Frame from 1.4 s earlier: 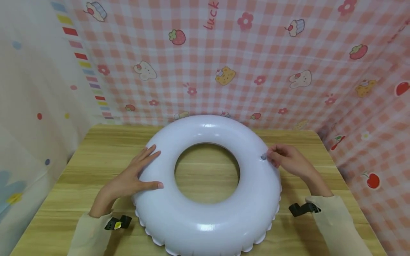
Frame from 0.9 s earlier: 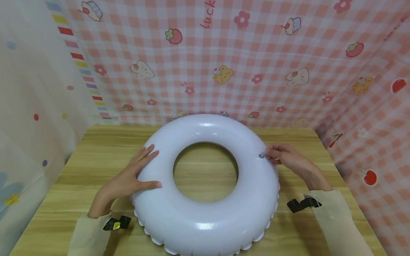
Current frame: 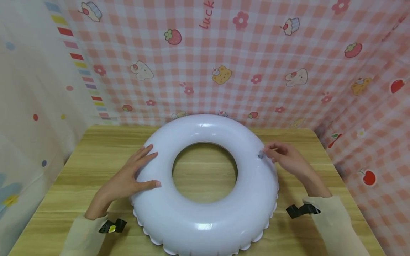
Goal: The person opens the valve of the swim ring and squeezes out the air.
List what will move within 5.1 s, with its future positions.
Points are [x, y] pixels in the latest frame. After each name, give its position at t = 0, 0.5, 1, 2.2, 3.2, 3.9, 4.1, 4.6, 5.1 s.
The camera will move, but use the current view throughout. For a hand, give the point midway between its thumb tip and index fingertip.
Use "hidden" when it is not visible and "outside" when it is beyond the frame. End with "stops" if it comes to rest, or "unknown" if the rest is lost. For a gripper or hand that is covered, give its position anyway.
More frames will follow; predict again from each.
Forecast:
left hand: [160, 167] [159, 151] [162, 149] unknown
right hand: [259, 149] [252, 152] stops

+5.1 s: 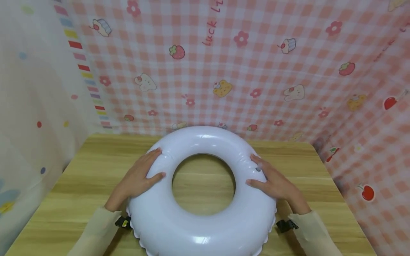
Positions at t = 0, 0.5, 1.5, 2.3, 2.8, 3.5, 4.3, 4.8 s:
left hand: [165, 160] [164, 158] [194, 195] [199, 204] stops
right hand: [247, 165] [250, 161] [221, 197] [219, 201] stops

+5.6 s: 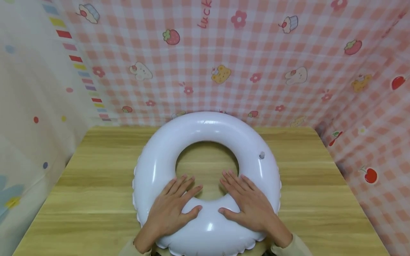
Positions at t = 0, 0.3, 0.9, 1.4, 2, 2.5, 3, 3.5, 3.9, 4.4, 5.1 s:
left hand: [201, 193] [201, 194] [197, 194] [183, 179] [162, 153] [165, 154] unknown
right hand: [219, 191] [219, 191] [223, 188] [245, 170] [249, 151] [246, 153] stops

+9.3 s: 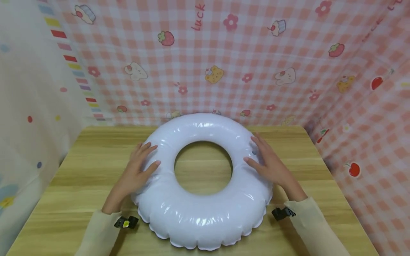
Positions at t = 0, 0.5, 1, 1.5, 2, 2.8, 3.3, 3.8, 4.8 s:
left hand: [160, 154] [183, 178] [197, 190] [198, 193] [198, 195] stops
right hand: [245, 147] [230, 169] [215, 189] [214, 191] [214, 192] [213, 194] stops

